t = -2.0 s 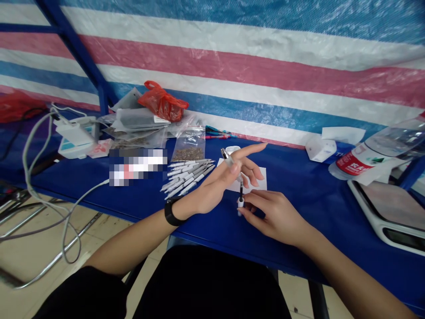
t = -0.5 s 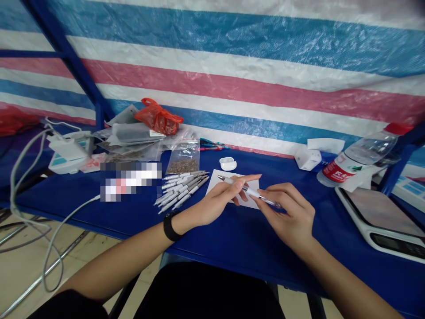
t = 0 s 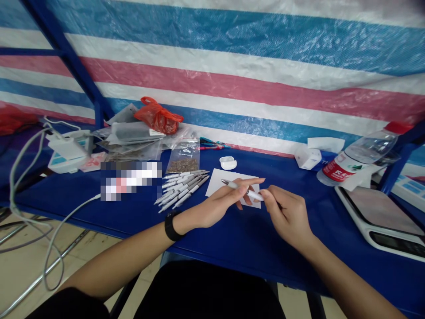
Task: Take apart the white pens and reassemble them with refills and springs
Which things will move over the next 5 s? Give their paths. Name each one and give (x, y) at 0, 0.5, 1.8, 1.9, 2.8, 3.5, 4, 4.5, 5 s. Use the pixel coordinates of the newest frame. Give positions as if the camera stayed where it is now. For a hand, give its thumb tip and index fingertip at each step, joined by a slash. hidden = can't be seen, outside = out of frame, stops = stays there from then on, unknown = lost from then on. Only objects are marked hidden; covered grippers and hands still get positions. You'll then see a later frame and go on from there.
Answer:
white pen: (247, 191) (252, 187) (246, 182) (246, 182) (248, 192) (192, 191) (197, 193) (203, 193) (206, 195)
gray pen grip with tip: (230, 183) (233, 177) (233, 174) (234, 175) (237, 174) (203, 181) (206, 185) (211, 186) (213, 190)
bunch of white pens: (181, 189) (181, 189) (181, 189) (181, 189) (181, 189) (186, 182) (190, 184) stops
left hand: (250, 183)/(265, 185) (252, 183)/(244, 185) (248, 183)/(243, 178) (248, 184)/(244, 179) (244, 182)/(245, 177) (193, 181)/(195, 174) (197, 197)/(190, 176) (199, 195)/(202, 179) (197, 198)/(205, 185)
right hand: (262, 191)/(260, 207) (259, 190)/(261, 197) (261, 189)/(253, 192) (262, 188)/(252, 194) (255, 190)/(246, 216) (246, 201)/(238, 211) (246, 203)/(239, 213) (244, 203)/(239, 214) (241, 201)/(242, 213)

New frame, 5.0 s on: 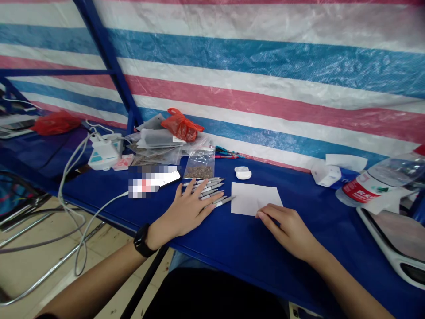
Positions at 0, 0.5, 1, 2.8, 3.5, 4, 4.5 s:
white pen: (221, 203) (215, 208) (215, 208) (215, 208) (222, 207) (243, 175) (256, 187)
gray pen grip with tip: (228, 199) (228, 201) (228, 201) (228, 201) (231, 204) (257, 167) (273, 180)
left hand: (214, 205)/(221, 193) (200, 190)/(203, 180) (184, 177)/(193, 172) (183, 177)/(188, 174) (211, 209)/(210, 213) (230, 180)/(229, 182) (253, 189)/(242, 198)
right hand: (258, 213)/(258, 225) (262, 209)/(260, 219) (261, 204)/(258, 213) unknown

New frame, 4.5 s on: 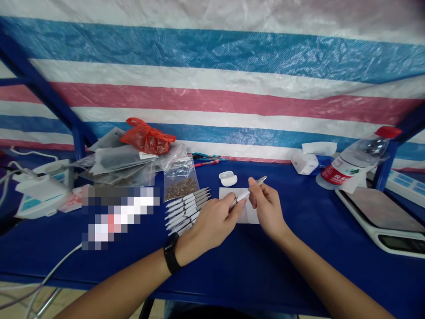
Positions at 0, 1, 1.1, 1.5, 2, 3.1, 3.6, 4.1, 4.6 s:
white pen: (244, 194) (240, 195) (239, 192) (238, 195) (237, 194) (235, 204) (233, 199) (231, 200) (218, 192)
gray pen grip with tip: (260, 182) (251, 183) (250, 182) (247, 184) (247, 184) (269, 172) (266, 174) (269, 175) (265, 178)
black pen refill: hidden hidden hidden hidden hidden (250, 193) (248, 187) (244, 188) (230, 177)
small metal spring: hidden hidden hidden hidden hidden hidden (256, 178) (250, 180) (241, 196)
left hand: (241, 200)/(232, 212) (238, 191)/(238, 207) (239, 191)/(235, 205) (239, 192)/(237, 206) (238, 195)/(237, 202) (242, 199)/(247, 204) (240, 196)/(244, 200) (238, 194)/(240, 199) (226, 184)/(231, 189)
right hand: (249, 177)/(256, 202) (250, 180)/(248, 177) (248, 183)/(248, 179) (247, 185)/(244, 182) (245, 186)/(245, 174) (266, 169)/(268, 162) (259, 171)/(256, 178) (258, 172)/(255, 180) (237, 202)/(245, 206)

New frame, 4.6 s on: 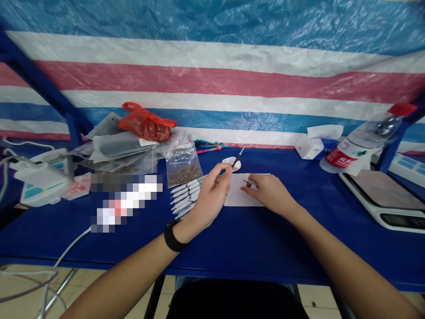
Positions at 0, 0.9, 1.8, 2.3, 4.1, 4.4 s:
white pen: (224, 175) (234, 186) (243, 230) stops
white pen: hidden hidden (200, 212) (229, 194) (243, 180) (245, 188)
gray pen grip with tip: (272, 162) (263, 169) (262, 201) (256, 219) (253, 230) (253, 230)
black pen refill: (237, 159) (245, 175) (249, 231) stops
small metal spring: (246, 182) (241, 193) hidden hidden hidden hidden
left hand: (233, 167)/(237, 173) (242, 179)/(245, 183) (243, 204)/(248, 207) (235, 194)/(240, 196) (239, 184)/(238, 185) (246, 181)/(245, 201)
right hand: (242, 187)/(250, 190) (250, 165)/(252, 176) (251, 201)/(254, 209) (256, 218)/(253, 210) (258, 162)/(259, 186) (258, 166)/(263, 186)

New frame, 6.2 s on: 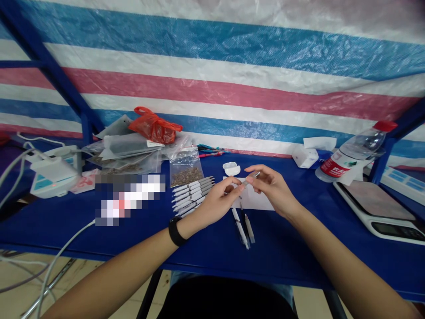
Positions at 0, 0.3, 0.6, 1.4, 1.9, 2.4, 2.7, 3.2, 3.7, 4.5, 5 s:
white pen: (239, 186) (239, 185) (237, 186) (234, 191) (233, 191) (227, 186) (228, 188) (230, 195) (230, 219) (232, 225) (232, 225)
gray pen grip with tip: (252, 177) (253, 176) (251, 177) (271, 166) (261, 174) (257, 186) (260, 178) (256, 179) (254, 192) (253, 197) (260, 224)
black pen refill: hidden hidden hidden (249, 181) (247, 181) (241, 176) (242, 177) (242, 185) (248, 213) (243, 223) (245, 231)
small metal spring: hidden hidden hidden (255, 175) (253, 177) (245, 193) (241, 192) stops
left hand: (244, 187)/(241, 193) (246, 186)/(243, 192) (244, 187)/(241, 194) (243, 188)/(247, 195) (241, 187)/(244, 194) (235, 183)/(238, 189) (236, 184)/(239, 189) (241, 191)/(241, 194) (233, 203)/(230, 202) (237, 208)/(229, 210) (234, 205)/(227, 209)
right hand: (247, 179)/(247, 171) (248, 181)/(248, 168) (245, 178)/(247, 170) (270, 158)/(273, 157) (254, 172)/(256, 174) (241, 191)/(247, 198) (247, 181)/(250, 185) (244, 176)/(246, 182) (241, 200)/(248, 204) (237, 207)/(244, 208) (261, 233)/(256, 225)

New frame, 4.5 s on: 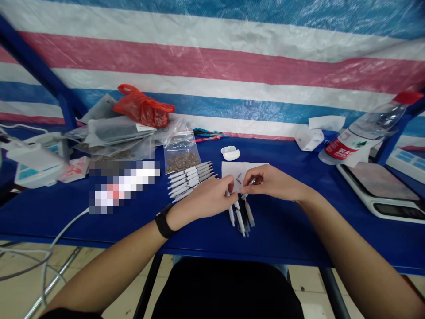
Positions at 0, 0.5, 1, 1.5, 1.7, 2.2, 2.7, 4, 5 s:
white pen: hidden hidden (210, 183) (213, 187) (219, 180) (238, 168) (244, 180) (241, 179) (236, 184)
gray pen grip with tip: (254, 181) (261, 209) (256, 208) stops
gray pen grip with tip: hidden hidden hidden (216, 185) (225, 178) (254, 164) (255, 168) (256, 165) (271, 148)
left hand: (236, 193)/(228, 196) (233, 190)/(227, 194) (211, 189)/(209, 186) (210, 188)/(207, 191) (218, 183)/(215, 185) (235, 172)/(232, 174) (247, 176)/(238, 194) (246, 174)/(239, 190) (246, 176)/(249, 184)
right hand: (237, 192)/(244, 193) (262, 217)/(257, 210) (246, 184)/(254, 179) (249, 165)/(256, 170) (243, 168)/(253, 176) (251, 155)/(250, 180) (259, 155)/(261, 177) (247, 163)/(249, 145) (269, 151)/(273, 132)

